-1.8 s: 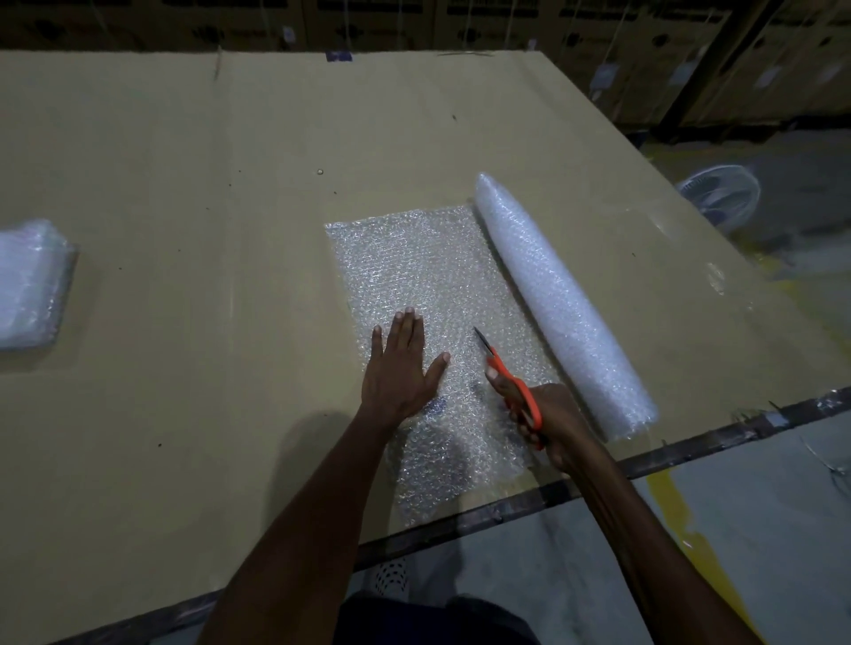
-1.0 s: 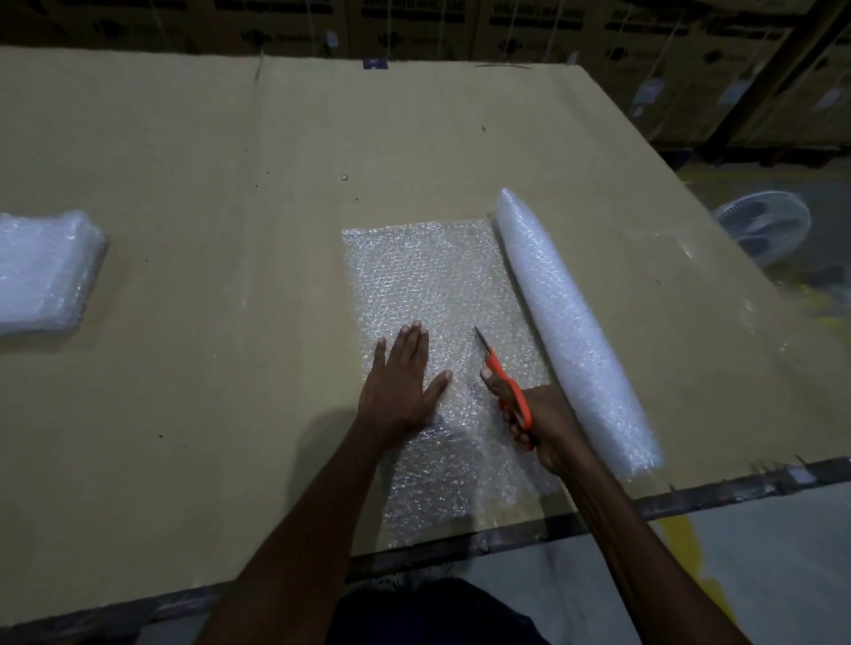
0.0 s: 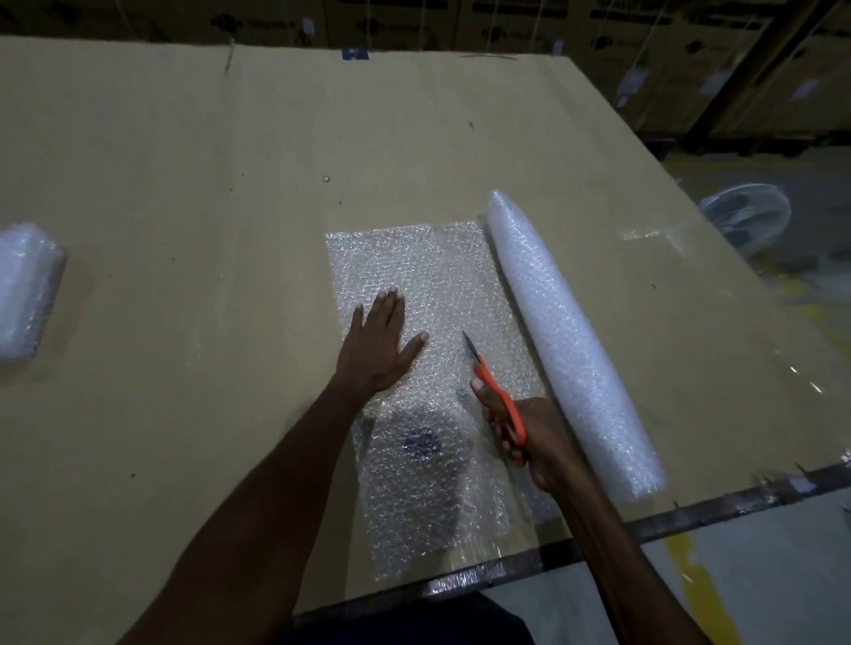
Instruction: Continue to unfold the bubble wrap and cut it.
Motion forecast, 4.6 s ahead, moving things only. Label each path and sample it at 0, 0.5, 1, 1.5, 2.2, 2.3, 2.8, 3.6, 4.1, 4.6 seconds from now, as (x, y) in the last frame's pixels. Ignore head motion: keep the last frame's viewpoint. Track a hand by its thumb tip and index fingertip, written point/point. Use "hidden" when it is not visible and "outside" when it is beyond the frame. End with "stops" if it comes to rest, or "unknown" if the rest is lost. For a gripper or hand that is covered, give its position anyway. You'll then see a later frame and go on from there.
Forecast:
orange-handled scissors: (491, 382) (485, 369) (483, 359) (476, 345) (469, 331) (467, 329) (464, 320) (459, 308) (454, 299) (450, 290)
left hand: (423, 334)/(398, 297) (422, 334)/(398, 297) (421, 335)/(397, 298) (422, 337)/(396, 299) (421, 340)/(396, 301) (423, 341)/(393, 300) (406, 300)/(383, 267) stops
right hand: (471, 381)/(489, 421) (467, 369)/(493, 412) (464, 356)/(483, 400) (458, 342)/(484, 386) (451, 328)/(474, 370) (448, 325)/(472, 366) (448, 318)/(471, 361) (441, 308)/(469, 346) (437, 296)/(460, 336) (433, 285)/(455, 324)

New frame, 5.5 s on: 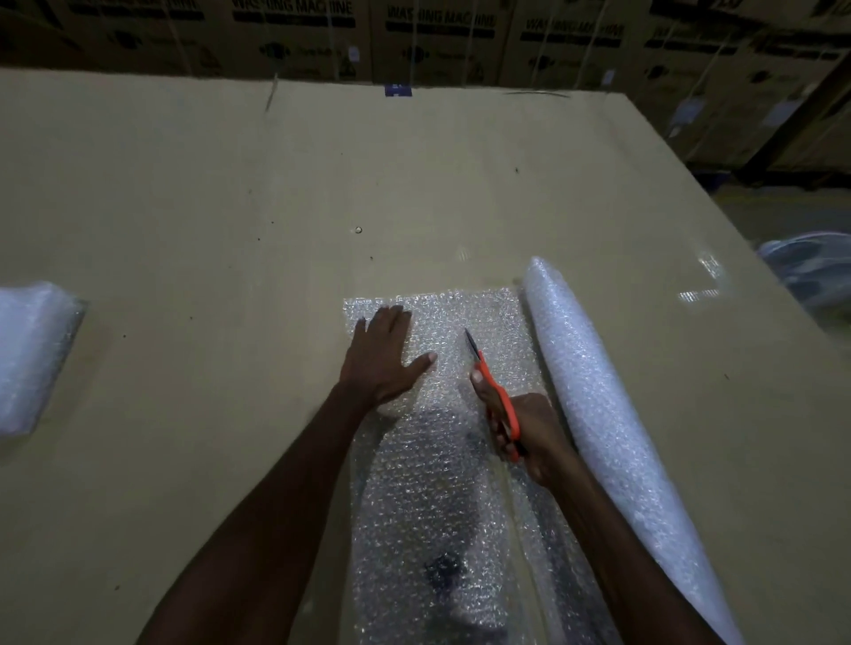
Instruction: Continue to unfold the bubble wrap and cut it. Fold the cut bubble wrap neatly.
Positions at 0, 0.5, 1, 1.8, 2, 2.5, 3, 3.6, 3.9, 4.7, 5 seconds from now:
orange-handled scissors: (488, 379) (483, 369) (480, 358) (475, 348) (476, 342) (472, 336) (471, 329) (477, 350) (488, 369) (489, 397) (489, 397)
rectangular bubble wrap piece: (425, 479) (425, 479) (425, 479) (425, 479) (425, 479) (425, 479) (425, 479) (412, 470) (391, 462) (392, 477) (375, 478)
left hand: (432, 352)/(405, 312) (428, 349)/(403, 309) (428, 348)/(403, 307) (426, 348)/(402, 306) (427, 348)/(402, 307) (426, 347)/(402, 306) (426, 348)/(402, 308) (417, 350)/(391, 306) (393, 343)/(372, 321) (395, 528)/(376, 486) (371, 532)/(360, 467)
right hand: (472, 372)/(494, 423) (464, 362)/(487, 410) (460, 350)/(478, 399) (456, 341)/(475, 384) (457, 332)/(474, 379) (454, 328)/(471, 371) (454, 323)/(467, 363) (462, 365)/(473, 389) (490, 389)/(502, 416) (454, 489)/(451, 482) (402, 536)/(413, 498)

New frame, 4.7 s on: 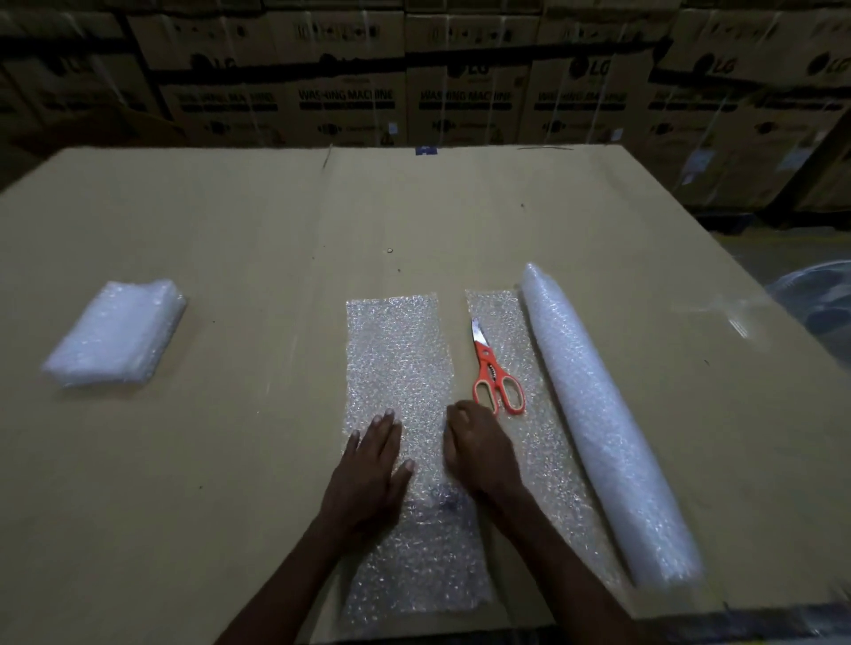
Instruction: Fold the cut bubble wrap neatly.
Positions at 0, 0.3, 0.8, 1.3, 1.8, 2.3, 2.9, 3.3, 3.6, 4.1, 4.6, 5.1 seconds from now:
rectangular bubble wrap piece: (411, 443) (394, 448) (316, 435) (296, 436) (281, 441) (267, 447) (258, 435) (251, 383) (262, 351) (301, 337) stops
left hand: (409, 460)/(396, 438) (389, 456)/(383, 415) (314, 451)/(315, 414) (301, 447)/(309, 417) (263, 551)/(248, 547) (256, 542)/(260, 524) (267, 488)/(253, 450) (240, 369)/(244, 369) (247, 321)/(250, 320) (284, 295)/(280, 297) (275, 300)/(267, 295) (278, 366)/(287, 361)
right hand: (457, 431)/(454, 424) (414, 466)/(425, 445) (329, 480)/(358, 446) (315, 473)/(343, 427) (302, 543)/(302, 543) (283, 567)/(308, 526) (325, 455)/(322, 444) (318, 368)/(326, 351) (327, 319)/(325, 315) (350, 297)/(359, 292) (342, 297)/(361, 283) (311, 368)/(319, 353)

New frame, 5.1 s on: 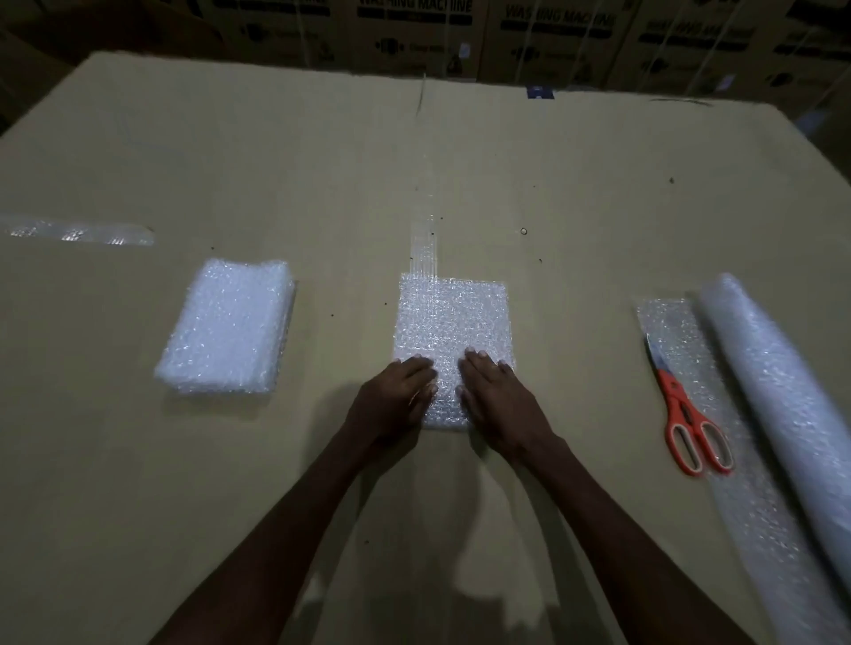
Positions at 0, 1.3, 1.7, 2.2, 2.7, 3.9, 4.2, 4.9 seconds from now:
rectangular bubble wrap piece: (453, 350) (449, 395) (450, 372) (443, 358) (460, 362) (460, 370) (438, 347) (252, 331)
left hand: (430, 385)/(434, 376) (432, 453)/(441, 439) (408, 361)/(402, 349) (398, 346)/(396, 323) (416, 381)/(401, 375) (434, 377)/(409, 340) (424, 352)/(397, 328) (203, 341)/(202, 337)
right hand: (463, 387)/(464, 365) (514, 439)/(505, 425) (489, 347)/(483, 335) (471, 331)/(475, 307) (440, 381)/(467, 367) (479, 366)/(479, 366) (466, 347)/(464, 335) (286, 337)/(302, 325)

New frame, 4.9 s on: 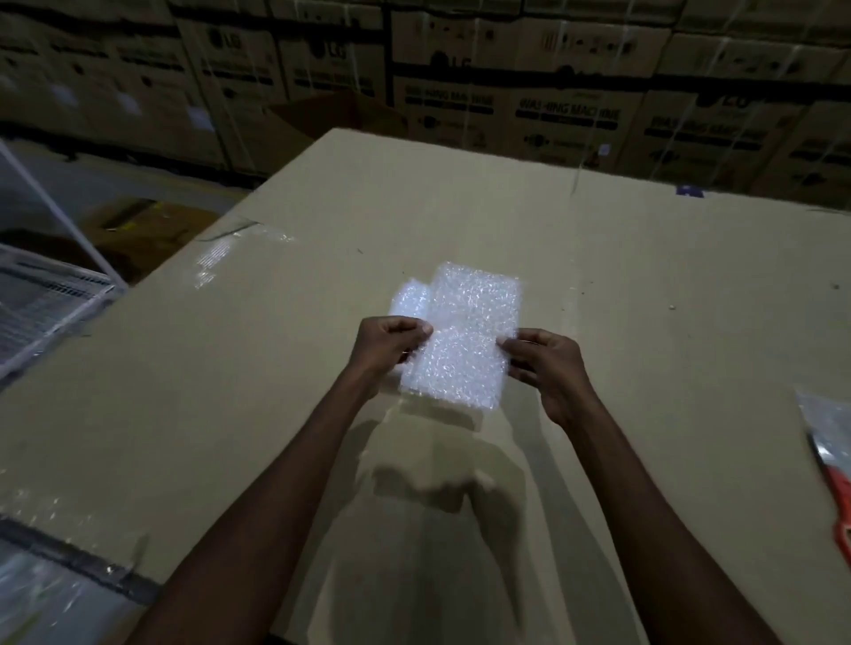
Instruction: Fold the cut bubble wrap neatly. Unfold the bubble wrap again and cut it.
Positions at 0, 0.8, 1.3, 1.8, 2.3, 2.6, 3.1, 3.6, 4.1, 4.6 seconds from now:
orange-handled scissors: (839, 492) (839, 492) (839, 492) (839, 492) (839, 492) (839, 492) (839, 492) (839, 492) (727, 464) (725, 460)
rectangular bubble wrap piece: (461, 335) (422, 325) (421, 327) (421, 331) (422, 325) stops
left hand: (430, 334)/(428, 331) (398, 314)/(388, 313) (405, 318)/(413, 302) (407, 327)/(414, 305) (482, 358)/(487, 329) (636, 479)/(626, 438) outside outside (834, 620)/(769, 516) outside/(804, 536)
right hand: (497, 343)/(505, 338) (447, 328)/(464, 329) (424, 329)/(443, 308) (423, 334)/(445, 314) (524, 359)/(537, 337) (683, 472)/(683, 443) outside outside outside outside

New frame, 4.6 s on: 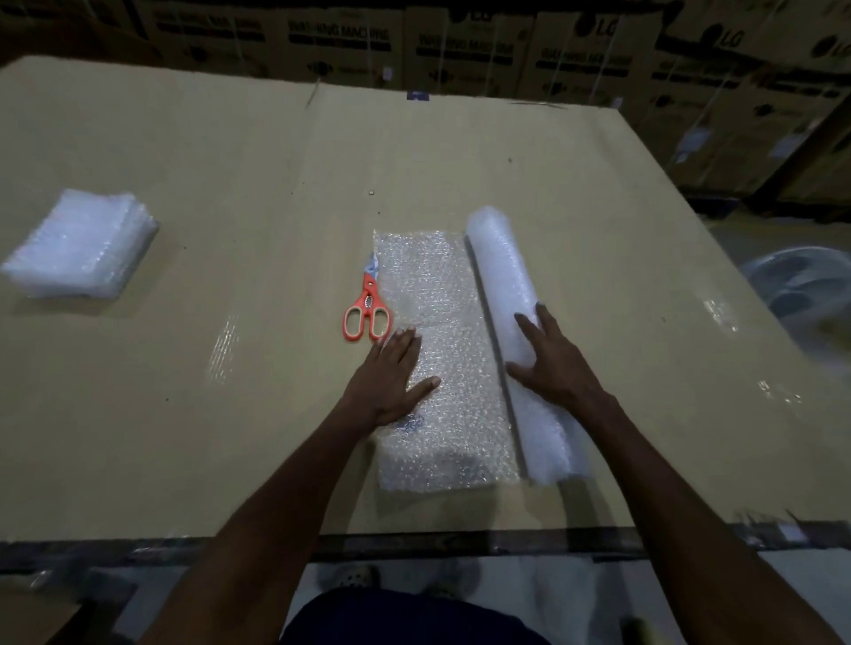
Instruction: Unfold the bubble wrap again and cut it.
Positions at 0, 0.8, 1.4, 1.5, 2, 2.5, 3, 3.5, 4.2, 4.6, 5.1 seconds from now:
orange-handled scissors: (368, 299) (368, 299) (368, 299) (368, 299) (368, 299) (368, 299) (357, 295) (331, 305) (477, 432) (500, 537) (506, 589)
roll of bubble wrap: (523, 344) (549, 344) (573, 348) (571, 347) (554, 347) stops
left hand: (435, 379)/(416, 337) (442, 378)/(428, 331) (432, 367)/(424, 325) (442, 363)/(426, 328) (442, 366)/(417, 328) (345, 340)/(333, 307) (283, 340)/(279, 312) (287, 338)/(283, 311) (424, 431)/(409, 391) (430, 445)/(414, 397) (428, 443)/(410, 398)
right hand: (507, 368)/(522, 312) (532, 363)/(547, 316) (557, 339)/(566, 308) (535, 353)/(561, 314) (529, 369)/(539, 323) (398, 323)/(416, 306) (332, 314)/(360, 309) (325, 320)/(319, 325) (463, 431)/(462, 465) (494, 540)/(485, 569) (500, 607)/(484, 620)

